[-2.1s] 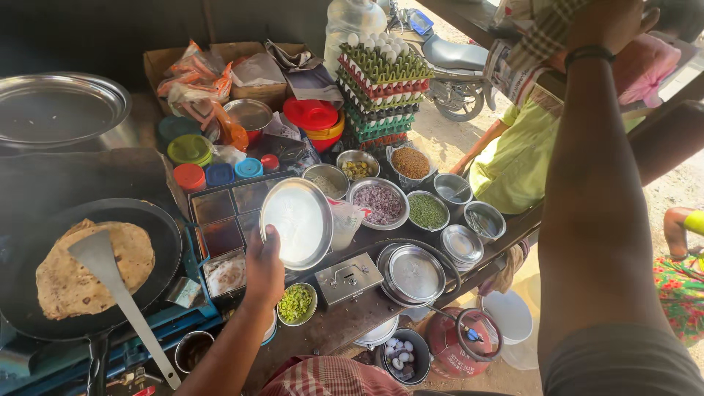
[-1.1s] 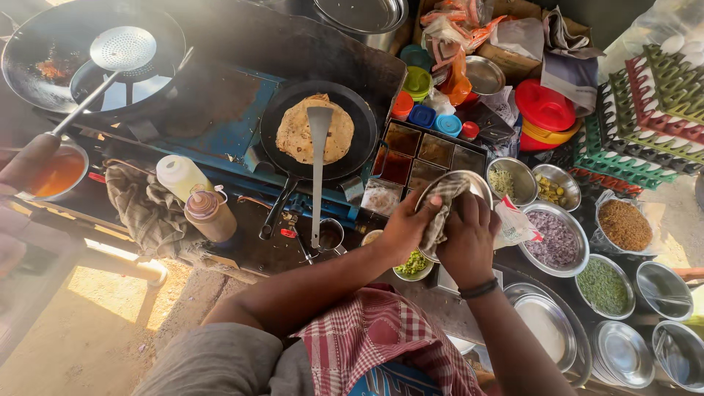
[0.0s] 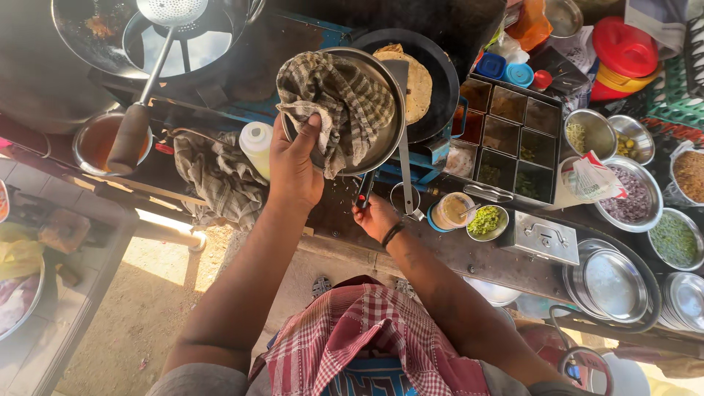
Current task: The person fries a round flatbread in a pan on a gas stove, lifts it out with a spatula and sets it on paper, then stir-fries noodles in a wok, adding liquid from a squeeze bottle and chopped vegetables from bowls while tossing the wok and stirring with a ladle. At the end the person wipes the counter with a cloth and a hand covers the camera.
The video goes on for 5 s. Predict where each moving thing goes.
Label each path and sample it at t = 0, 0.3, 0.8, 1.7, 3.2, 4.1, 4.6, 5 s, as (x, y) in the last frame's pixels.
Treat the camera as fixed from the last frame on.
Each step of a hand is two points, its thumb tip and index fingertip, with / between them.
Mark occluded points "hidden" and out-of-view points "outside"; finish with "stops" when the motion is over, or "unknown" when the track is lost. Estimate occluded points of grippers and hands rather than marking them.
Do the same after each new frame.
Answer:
small round steel plate: (344, 112) (333, 113) (331, 122) (317, 120) (428, 120) (517, 138) stops
checked brown wiping cloth: (336, 108) (321, 110) (341, 114) (353, 115) (518, 122) (560, 163) outside hidden
long flat metal spatula: (404, 137) (402, 131) (502, 127) (449, 87) (445, 108) stops
left hand: (314, 118)/(306, 100) (303, 121)/(290, 99) (324, 129)/(311, 109) (336, 124)/(326, 111) (443, 109)/(450, 88) (566, 118)/(536, 88) (518, 191)/(521, 168) (640, 144)/(626, 122)
right hand: (356, 179)/(350, 181) (427, 185)/(410, 183) (562, 177)/(555, 157) (499, 154)/(498, 133) (476, 157)/(467, 136) (559, 170)/(562, 161) outside unknown

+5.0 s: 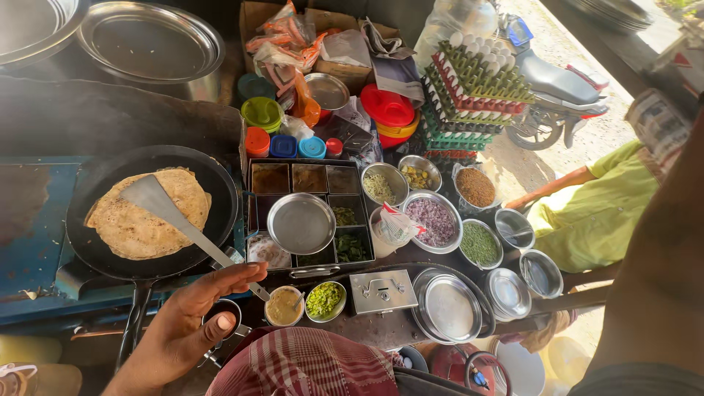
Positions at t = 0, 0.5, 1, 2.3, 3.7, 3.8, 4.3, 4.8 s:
long flat metal spatula: (189, 231) (189, 231) (189, 231) (189, 231) (211, 224) (218, 223) (362, 212) (260, 202)
round flatbread: (148, 213) (148, 213) (148, 213) (148, 213) (155, 186) (162, 189) (335, 166) (312, 204)
newspaper sheet: hidden (368, 95) (373, 89) (312, 209) stops
left hand: (231, 310)/(256, 262) (268, 207)/(261, 186) (235, 226)/(231, 207) (204, 296)/(199, 271) (177, 230)/(159, 204) (182, 230)/(167, 206) (247, 254)/(241, 227) (177, 290)/(163, 269)

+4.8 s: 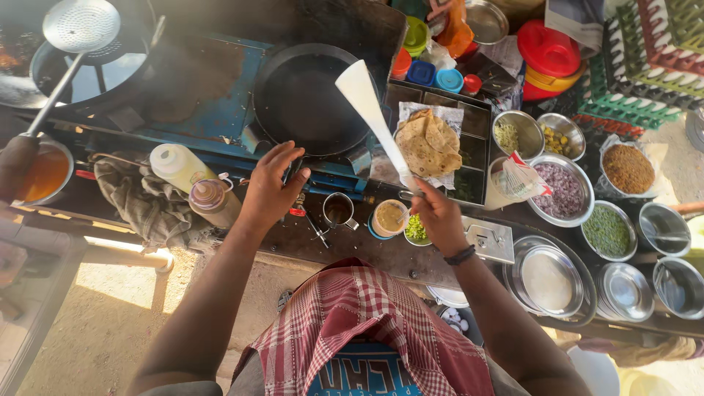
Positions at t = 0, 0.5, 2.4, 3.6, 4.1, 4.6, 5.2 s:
long flat metal spatula: (378, 125) (240, 94) stops
flat black frying pan: (316, 100) (317, 99) outside hidden hidden hidden hidden
steel wok with long handle: hidden hidden (182, 4) hidden (316, 59) (316, 56) (320, 66)
slim metal gas lighter: (317, 229) (317, 229) (317, 229) (317, 229) (317, 229) (317, 229) (339, 212)
left hand: (307, 173)/(300, 152) (287, 195)/(268, 178) outside unknown
right hand: (416, 202)/(415, 183) (289, 161)/(282, 148) (588, 20)/(580, 34) outside outside (362, 180)/(351, 174) (323, 234)/(322, 224)

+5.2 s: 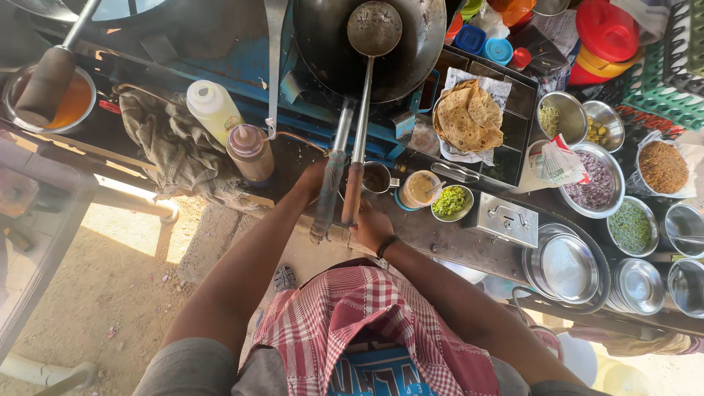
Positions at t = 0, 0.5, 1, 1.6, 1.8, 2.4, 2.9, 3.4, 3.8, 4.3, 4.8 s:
round flatbread: (468, 117) (468, 117) (468, 117) (468, 117) (468, 117) (468, 117) (468, 117) (468, 117) (468, 117) (472, 122) (484, 175)
newspaper sheet: (473, 117) (473, 117) (473, 117) (473, 117) (473, 117) (473, 117) (473, 117) (473, 117) (473, 117) (473, 122) (487, 175)
steel wok with long handle: (368, 31) (368, 22) (368, 12) (372, 14) (371, 21) (370, 21) (371, 18) (372, 23) (369, 18) stops
slim metal gas lighter: (367, 190) (389, 187) (350, 129) (362, 117) (366, 123) (377, 137) (381, 111) (367, 155) (357, 184) stops
left hand: (344, 166)/(347, 167) (331, 156)/(337, 170) (338, 146)/(333, 148) (341, 155)/(337, 153) (334, 167)/(335, 166) (336, 167)/(341, 173) (326, 141)/(330, 161) (328, 161)/(332, 175) (327, 167)/(321, 162) (461, 174)/(458, 161) (464, 147)/(468, 150)
right hand: (350, 221)/(349, 210) (400, 218)/(395, 196) (352, 115)/(358, 95) (352, 121)/(357, 110) (353, 157)/(344, 148) (366, 156)/(365, 131) (367, 109)/(371, 95) (344, 214)/(330, 187) (432, 161)/(434, 150) (494, 136)/(493, 139) (552, 179)/(551, 176)

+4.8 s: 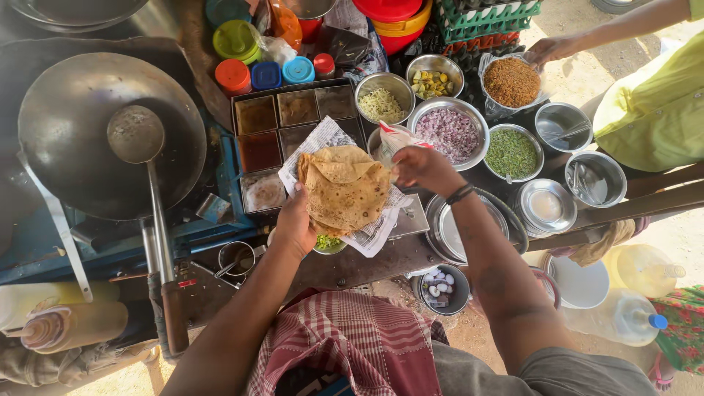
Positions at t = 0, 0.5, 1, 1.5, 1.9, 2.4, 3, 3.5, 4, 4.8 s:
round flatbread: (344, 189) (366, 158) (357, 127) (366, 115) (360, 115) (352, 119) (400, 130) (549, 118) (655, 98) (659, 77)
newspaper sheet: (345, 189) (368, 156) (358, 124) (366, 111) (359, 111) (352, 116) (403, 132) (559, 115) (665, 100) hidden
pinch of chopped red onion: hidden (438, 124) (363, 134) (371, 123) (366, 121) (358, 127) (402, 144) (539, 128) (633, 108) hidden
left hand: (299, 183)/(315, 177) (324, 152)/(332, 150) (313, 123)/(323, 118) (323, 108)/(333, 106) (318, 112)/(326, 111) (309, 117)/(319, 114) (359, 111)/(371, 113) (417, 143)/(428, 148) (389, 172)/(399, 173) (354, 185)/(375, 186)
right hand: (398, 163)/(398, 159) (430, 124)/(425, 120) (416, 74)/(413, 75) (412, 84)/(413, 83) (415, 86)/(413, 79) (411, 66)/(411, 60) (438, 117)/(427, 120) (565, 141)/(554, 130) (648, 103)/(650, 88) (509, 90)/(517, 96)

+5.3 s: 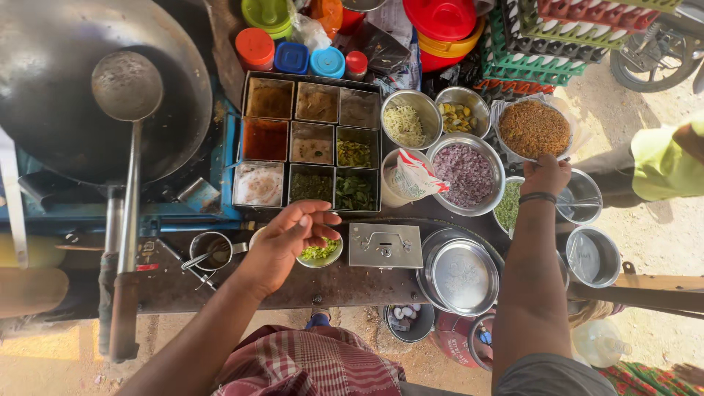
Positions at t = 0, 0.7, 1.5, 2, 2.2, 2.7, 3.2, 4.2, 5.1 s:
metal ladle with wooden handle: (127, 86) (119, 82) (61, 47) (97, 52) (95, 54) (94, 57) (82, 61) (163, 84) (160, 130)
plastic-lined plate: (533, 130) (216, 91) (91, 90) (237, 34) (398, 91) (423, 114) (408, 113) (400, 121) (400, 121)
portion of fried noodles: (533, 129) (223, 89) (126, 125) stops
left hand: (305, 218)/(326, 209) (144, 276)/(136, 257) (87, 266)/(54, 242) (105, 256)/(105, 234) (99, 259)/(109, 240) (95, 263)/(106, 253) (62, 284)/(93, 261) (164, 249)/(175, 243) (104, 253)/(158, 267)
right hand: (546, 147)/(560, 147) (248, 77)/(237, 34) (120, 82)/(38, 69) (292, 41)/outside (422, 99)/(421, 69) (427, 125)/(440, 115) (421, 127)/(452, 112) (204, 286)/(208, 275) (257, 296)/(267, 271)

